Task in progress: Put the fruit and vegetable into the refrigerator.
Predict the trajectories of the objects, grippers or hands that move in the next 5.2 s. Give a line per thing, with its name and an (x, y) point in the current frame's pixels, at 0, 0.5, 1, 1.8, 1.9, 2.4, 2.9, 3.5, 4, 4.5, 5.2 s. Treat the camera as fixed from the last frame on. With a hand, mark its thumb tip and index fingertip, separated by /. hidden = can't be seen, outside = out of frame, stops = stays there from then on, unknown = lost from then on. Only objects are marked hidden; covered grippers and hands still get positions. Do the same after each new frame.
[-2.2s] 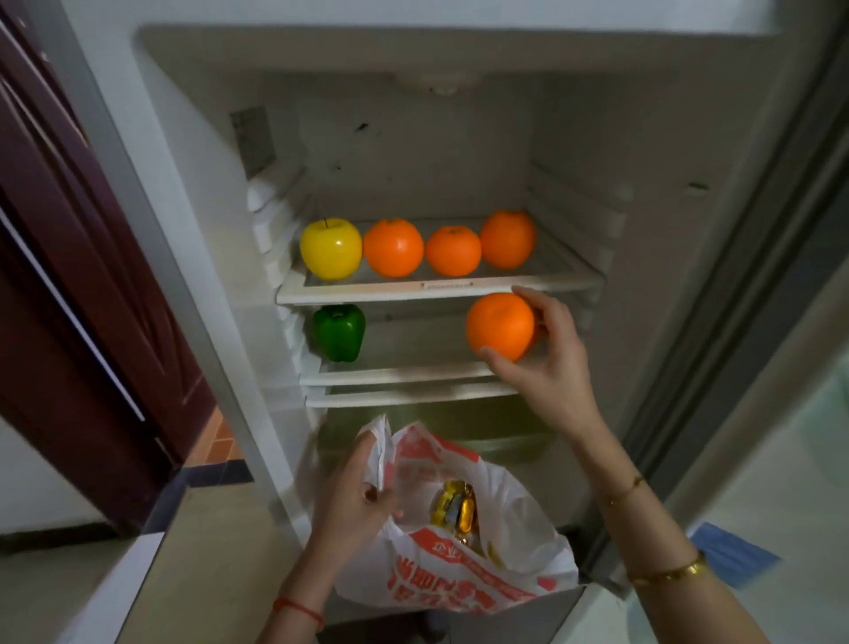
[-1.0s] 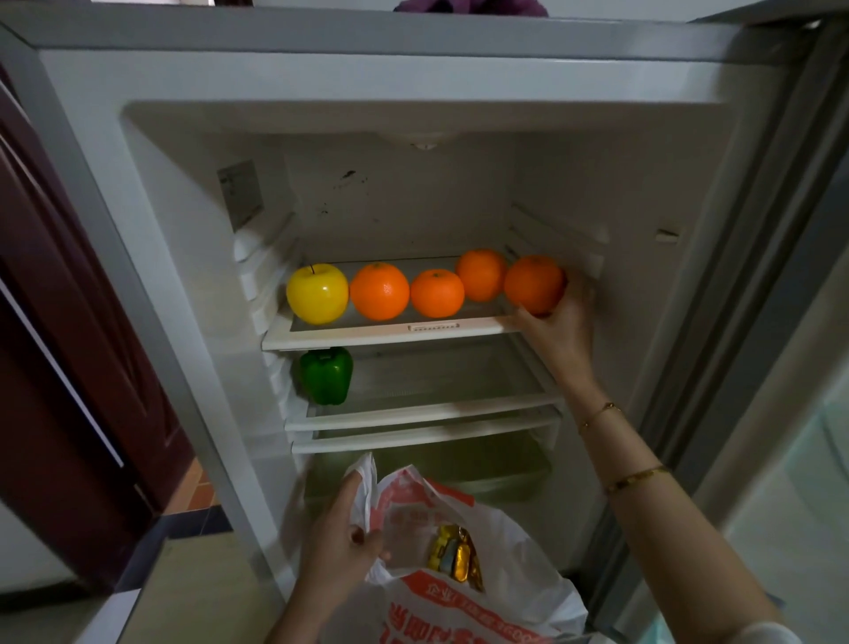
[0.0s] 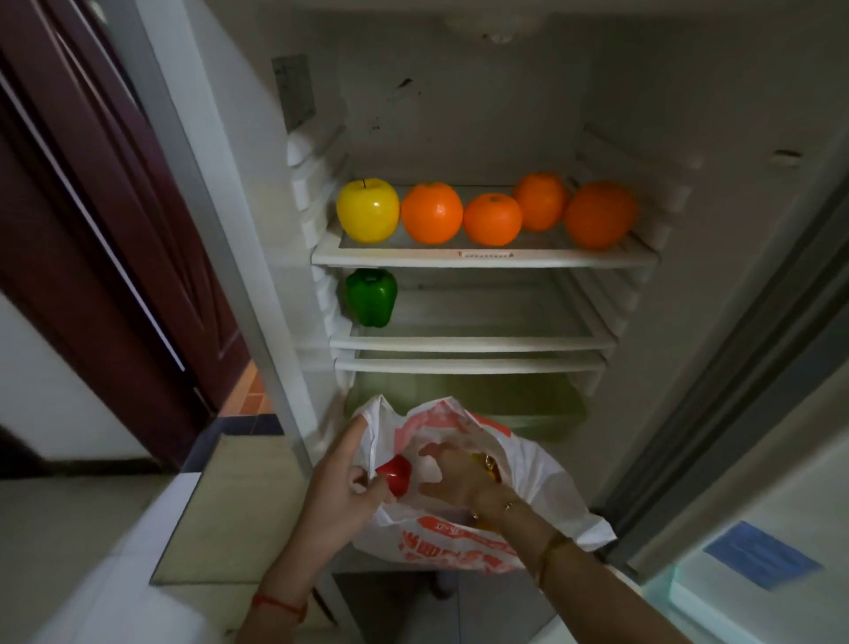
red bell pepper: (394, 475) (380, 472) (415, 435) (416, 296) stops
yellow potato: hidden hidden hidden (483, 532) (483, 532) (483, 532) (481, 551) (482, 324) (464, 300) stops
white plastic bag with red print: (467, 491) (458, 485) (452, 496) (446, 487) (447, 487) (462, 504) (475, 523) (473, 501) (461, 489) (464, 496) (469, 498)
left hand: (395, 474)/(382, 405) (363, 482)/(353, 419) (374, 467)/(362, 397) (383, 467)/(370, 401) (384, 470)/(371, 402) (401, 498)/(397, 424) (411, 524)/(411, 447) (409, 485)/(410, 410) (410, 470)/(402, 399) (411, 474)/(409, 404) (413, 471)/(399, 406)
right hand: (409, 486)/(415, 453) (364, 481)/(384, 461) (421, 456)/(413, 412) (402, 319)/(437, 288) (406, 322)/(442, 289) (463, 478)/(467, 486) (486, 547)/(481, 504) (474, 332)/(503, 317) (446, 310)/(491, 297) (462, 461)/(464, 471) (456, 457)/(461, 482)

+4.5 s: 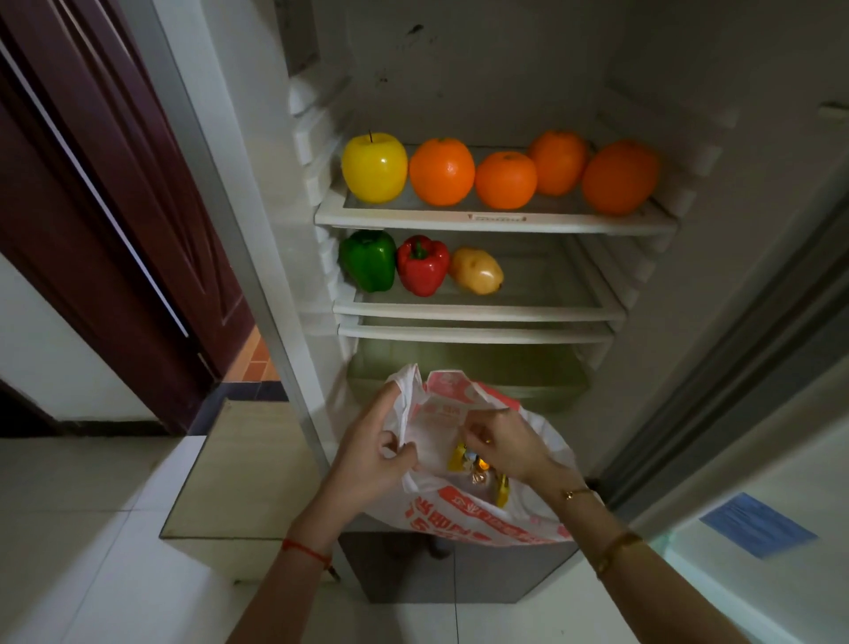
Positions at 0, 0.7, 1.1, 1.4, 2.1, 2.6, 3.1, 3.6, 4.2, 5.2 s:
white plastic bag with red print: (467, 462) (471, 464) (472, 455) (466, 457) (471, 467) (481, 483) (478, 483) (473, 482) (469, 486) (467, 475)
yellow and blue wrapped candies: (464, 458) (457, 447) (439, 442) (439, 443) (482, 440) (691, 549) (703, 570) (676, 585) (674, 565) (674, 565)
left hand: (415, 439)/(414, 370) (416, 437)/(404, 373) (423, 421)/(408, 364) (418, 424)/(402, 366) (436, 449)/(444, 384) (457, 468)/(475, 402) (464, 478)/(479, 405) (449, 478)/(458, 407) (439, 468)/(447, 403) (421, 467)/(427, 396)
right hand: (465, 429)/(466, 439) (458, 425)/(463, 449) (440, 449)/(445, 421) (439, 448)/(448, 425) (476, 460)/(493, 452) (666, 561)/(692, 576) (677, 573)/(709, 602) (684, 546)/(698, 566) (490, 462)/(488, 455) (448, 474)/(458, 475)

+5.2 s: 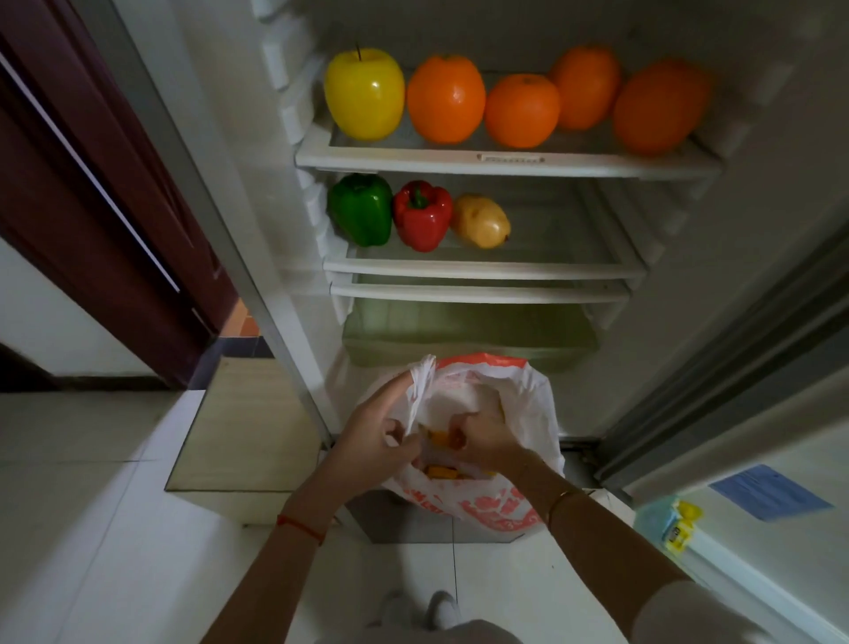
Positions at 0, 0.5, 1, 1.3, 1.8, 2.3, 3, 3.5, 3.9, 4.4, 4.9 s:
white plastic bag with red print: (471, 445) (471, 444) (475, 447) (474, 449) (477, 451) (486, 456) (477, 453) (477, 441) (497, 427) (497, 426) (503, 433)
gold wrapped candies: (442, 470) (436, 469) (433, 461) (450, 433) (630, 481) (692, 536) (682, 523) stops
gold and yellow wrapped candies: (502, 453) (502, 453) (502, 453) (502, 453) (502, 453) (502, 453) (502, 453) (502, 453) (502, 453) (516, 423) (503, 458)
left hand: (422, 436)/(429, 362) (420, 434)/(411, 364) (415, 444)/(417, 368) (427, 437)/(431, 365) (478, 434)/(490, 365) (489, 440)/(500, 368) (455, 446)/(465, 374) (449, 428)/(451, 364) (467, 414)/(471, 350) (476, 412)/(485, 348) (469, 427)/(477, 359)
right hand: (449, 437)/(459, 437) (434, 469)/(441, 455) (427, 463)/(437, 446) (445, 442)/(462, 441) (628, 479)/(634, 501) (689, 532)/(699, 567) (561, 442)/(565, 460) (513, 416)/(509, 404) (535, 391)/(525, 408) (513, 412)/(515, 409) (517, 431)/(517, 434)

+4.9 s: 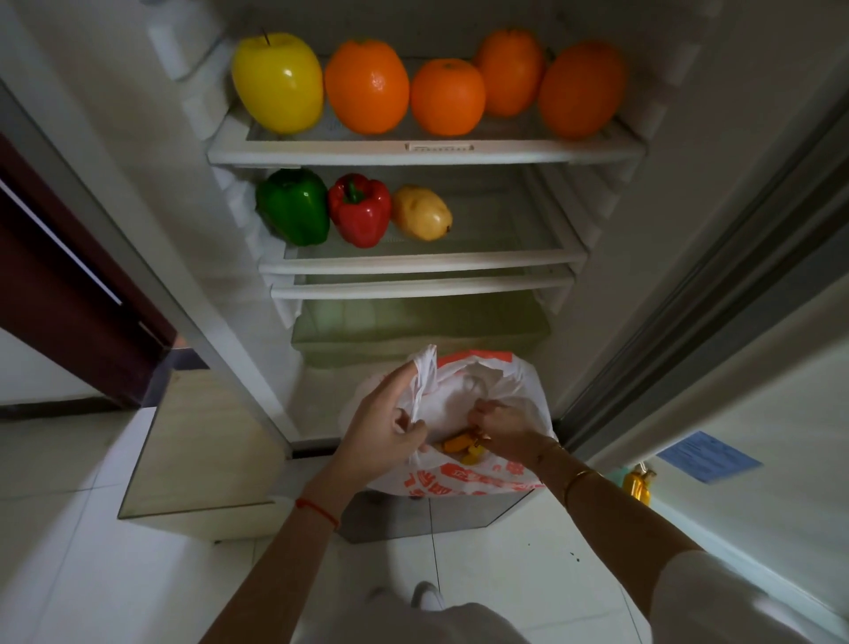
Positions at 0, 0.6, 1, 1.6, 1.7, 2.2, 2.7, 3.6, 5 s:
white plastic bag with red print: (458, 425) (455, 427) (457, 429) (455, 432) (456, 431) (443, 429) (449, 426) (458, 428) (354, 445)
gold and yellow wrapped candies: (464, 447) (457, 451) (440, 453) (440, 462) (438, 460) (472, 426) (669, 505) (655, 520) (666, 499)
left hand: (424, 422)/(428, 353) (423, 428)/(429, 359) (413, 428)/(421, 357) (410, 431)/(418, 360) (412, 432)/(418, 360) (430, 427)/(437, 359) (463, 434)/(476, 365) (465, 441)/(478, 374) (223, 517)/(193, 449)
right hand: (478, 419)/(479, 422) (490, 475)/(466, 448) (451, 452)/(434, 431) (443, 452)/(433, 437) (441, 456)/(431, 435) (463, 440)/(478, 422) (669, 510)/(686, 517) (660, 481)/(677, 500) (382, 446)/(373, 429)

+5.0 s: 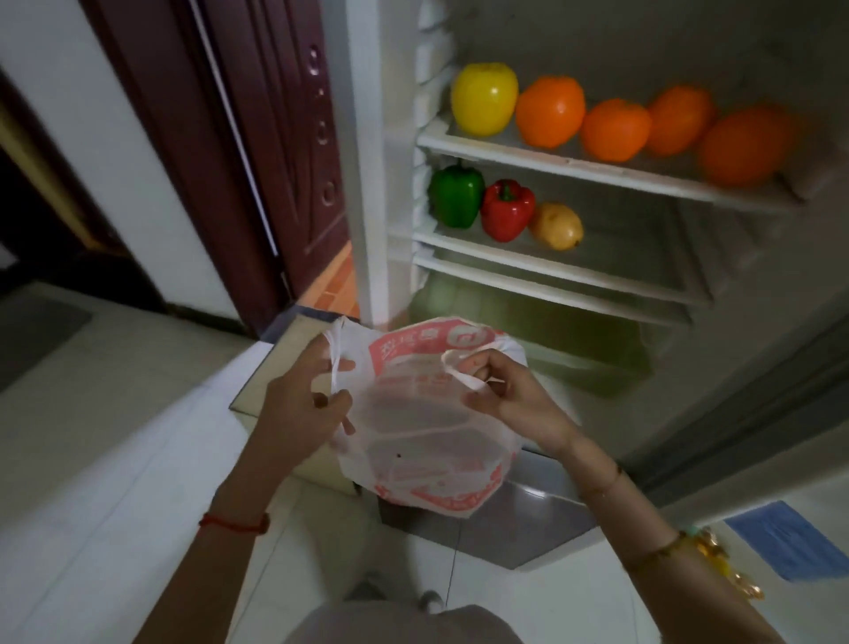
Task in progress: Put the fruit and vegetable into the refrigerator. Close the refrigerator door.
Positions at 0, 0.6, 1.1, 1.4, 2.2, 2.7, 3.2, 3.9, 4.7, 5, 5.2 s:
white plastic bag with red print: (427, 414) (331, 429) (276, 394) (300, 370) (347, 370) (346, 362) (333, 368) stops
left hand: (342, 393)/(343, 334) (177, 383)/(158, 334) (142, 335)/(130, 299) (202, 325)/(183, 290) (290, 342)/(296, 336) (251, 318)/(260, 303) (206, 364)/(228, 339) outside outside unknown
right hand: (466, 398)/(464, 379) (283, 316)/(291, 338) (269, 281)/(275, 295) (297, 278)/(296, 285) (336, 305)/(346, 293) (298, 299)/(319, 294) (281, 431)/(321, 407) outside unknown

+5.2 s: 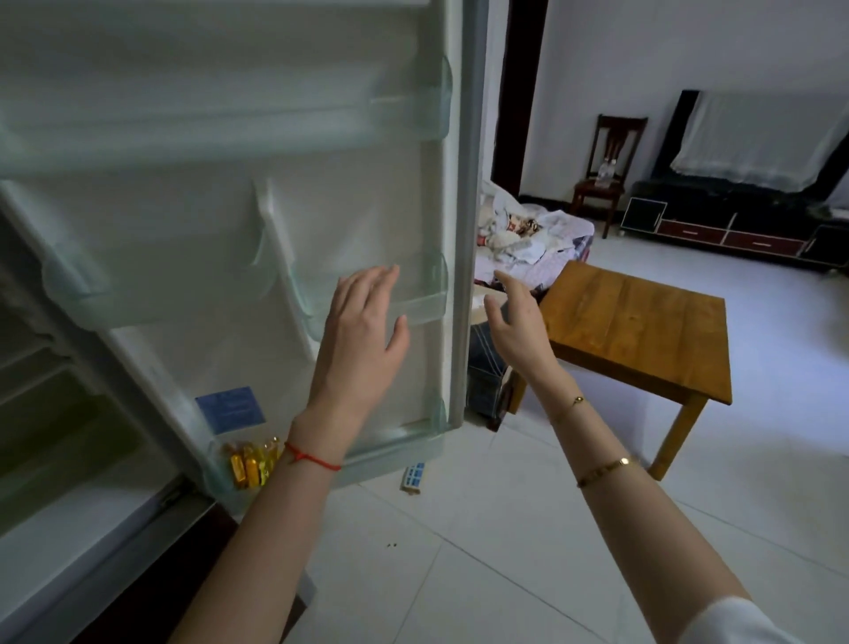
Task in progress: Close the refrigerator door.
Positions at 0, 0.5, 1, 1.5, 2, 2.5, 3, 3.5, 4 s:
refrigerator door: (259, 226) (259, 226) (285, 260) (308, 351) (114, 485) outside outside outside outside
left hand: (395, 318)/(388, 270) (411, 326)/(411, 295) (504, 384)/(497, 333) (542, 499)/(515, 435) outside unknown
right hand: (487, 296)/(496, 272) (478, 249)/(470, 249) (519, 286)/(499, 291) (545, 416)/(525, 378) outside unknown

